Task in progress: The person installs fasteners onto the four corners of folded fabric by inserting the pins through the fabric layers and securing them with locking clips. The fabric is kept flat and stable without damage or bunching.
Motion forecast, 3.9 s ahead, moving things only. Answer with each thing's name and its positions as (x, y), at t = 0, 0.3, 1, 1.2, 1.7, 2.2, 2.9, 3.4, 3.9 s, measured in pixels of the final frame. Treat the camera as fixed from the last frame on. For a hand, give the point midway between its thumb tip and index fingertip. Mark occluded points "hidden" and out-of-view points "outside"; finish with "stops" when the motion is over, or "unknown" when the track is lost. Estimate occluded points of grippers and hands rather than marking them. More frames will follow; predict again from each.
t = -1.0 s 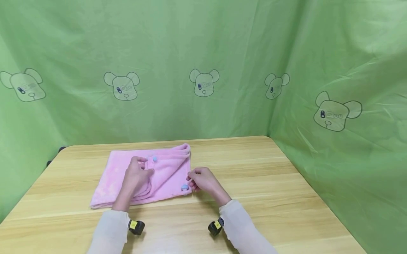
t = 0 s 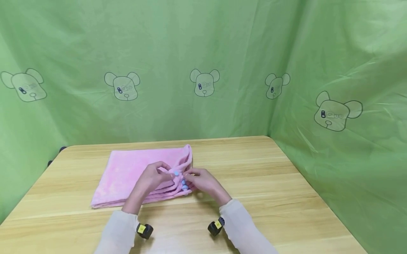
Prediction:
light blue round fastener: (176, 173) (178, 176) (181, 177) (182, 177) (182, 177) (183, 178) (185, 177) hidden hidden
light blue round fastener: hidden hidden (171, 174) (171, 174) (172, 173) hidden hidden (179, 177) (186, 183)
left hand: (183, 173) (184, 175) (187, 175) (188, 175) (188, 174) (187, 174) (189, 173) (195, 176) (196, 180)
right hand: (194, 175) (193, 179) (193, 180) (193, 180) (193, 181) (194, 182) (200, 180) stops

